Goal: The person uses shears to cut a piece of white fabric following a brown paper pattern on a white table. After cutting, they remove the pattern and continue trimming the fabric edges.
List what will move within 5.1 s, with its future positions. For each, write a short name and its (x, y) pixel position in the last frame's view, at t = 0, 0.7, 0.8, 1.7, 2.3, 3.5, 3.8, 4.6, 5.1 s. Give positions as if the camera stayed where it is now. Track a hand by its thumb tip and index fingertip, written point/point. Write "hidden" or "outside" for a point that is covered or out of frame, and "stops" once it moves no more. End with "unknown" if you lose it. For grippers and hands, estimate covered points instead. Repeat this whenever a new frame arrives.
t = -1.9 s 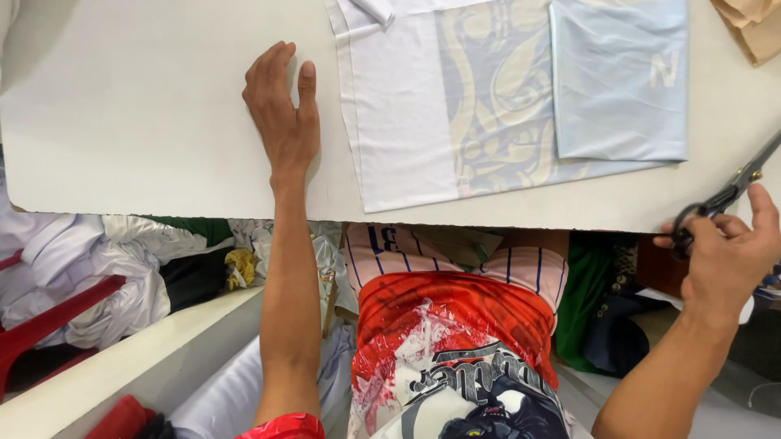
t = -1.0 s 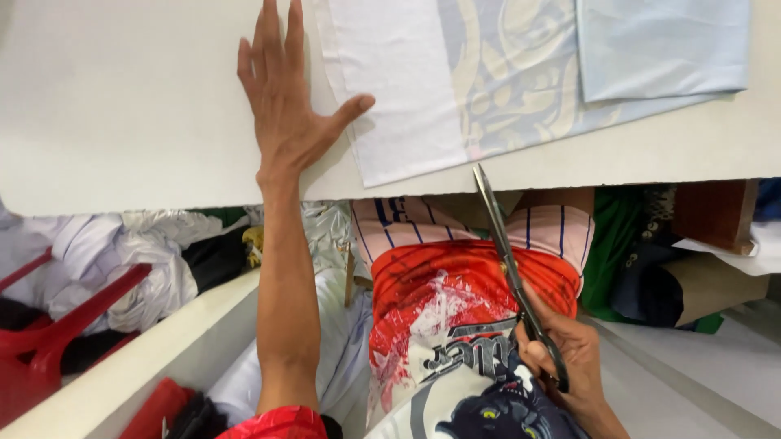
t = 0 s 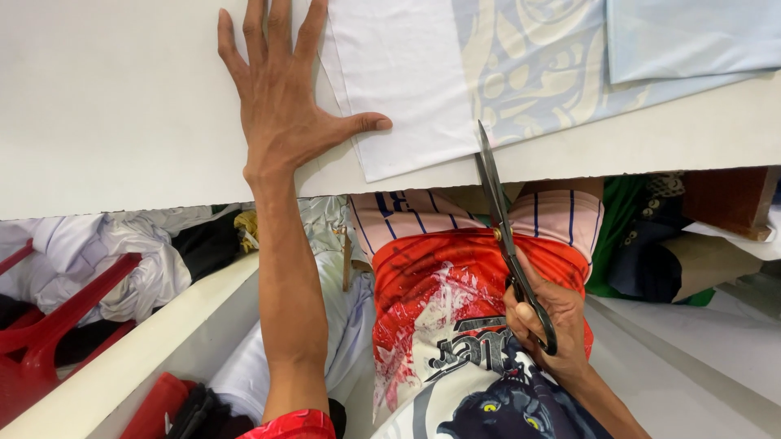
black tailor's shears: (509, 244) (508, 235) (506, 232) (505, 218) (503, 193) (495, 150) (492, 146) (492, 108) (486, 96)
right hand: (517, 311)/(519, 253) (512, 300)/(514, 241) (509, 300)/(514, 240) (514, 284)/(515, 225) (513, 264)/(514, 207) (508, 219)/(509, 166) (503, 216)/(506, 162) (511, 171)/(500, 122) (503, 157)/(498, 109)

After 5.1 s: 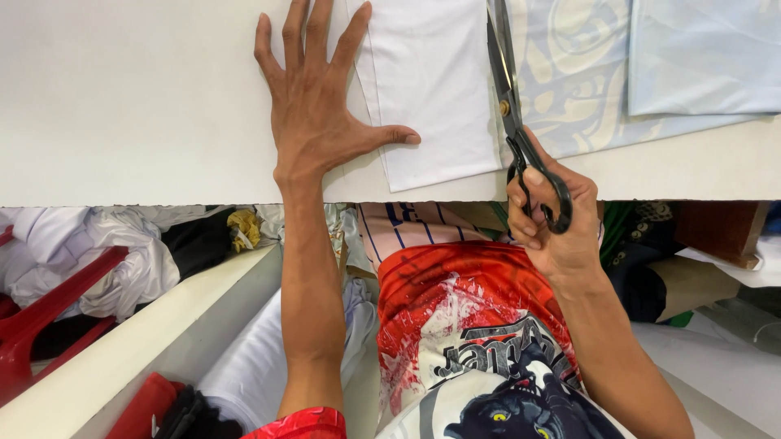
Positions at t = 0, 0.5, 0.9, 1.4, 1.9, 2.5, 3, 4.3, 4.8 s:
black tailor's shears: (512, 118) (508, 103) (504, 93) (508, 81) (509, 72) (507, 68) (508, 47) outside outside
white fabric strip: (431, 90) (431, 90) (431, 90) (431, 90) (431, 90) (431, 90) (431, 90) outside outside
left hand: (430, 146)/(371, 6) (429, 145)/(370, 7) (428, 147)/(369, 6) (428, 146)/(368, 10) (428, 145)/(367, 10) (429, 144)/(369, 13) (422, 145)/(365, 13) (355, 16)/outside (316, 1)/outside
right hand: (527, 177)/(521, 131) (522, 160)/(519, 114) (512, 145)/(514, 98) (518, 125)/(515, 82) (513, 111)/(510, 68) (504, 118)/(508, 69) (510, 91)/(504, 48) outside outside

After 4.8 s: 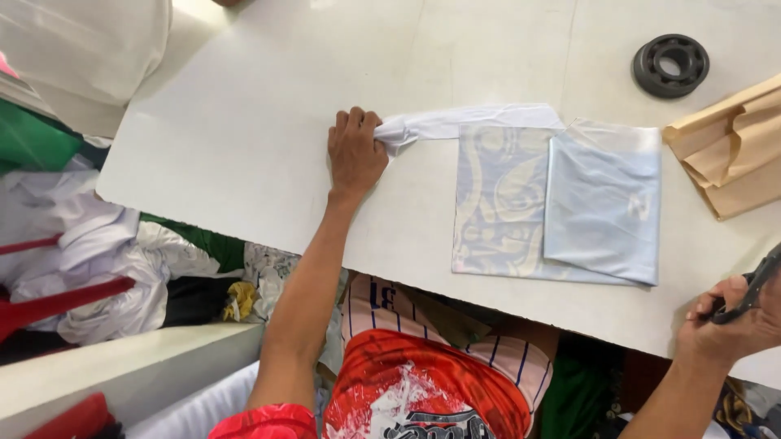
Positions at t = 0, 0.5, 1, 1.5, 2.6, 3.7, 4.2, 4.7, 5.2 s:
black tailor's shears: (754, 287) (743, 278) (740, 286) (739, 284) (737, 286) (736, 287) (734, 284) (708, 306) (713, 305)
right hand: (731, 277)/(734, 277) (717, 276)/(744, 248) (720, 278)/(717, 291) (719, 279)/(715, 293) (718, 277)/(710, 294) (717, 276)/(707, 292) (718, 275)/(709, 291) stops

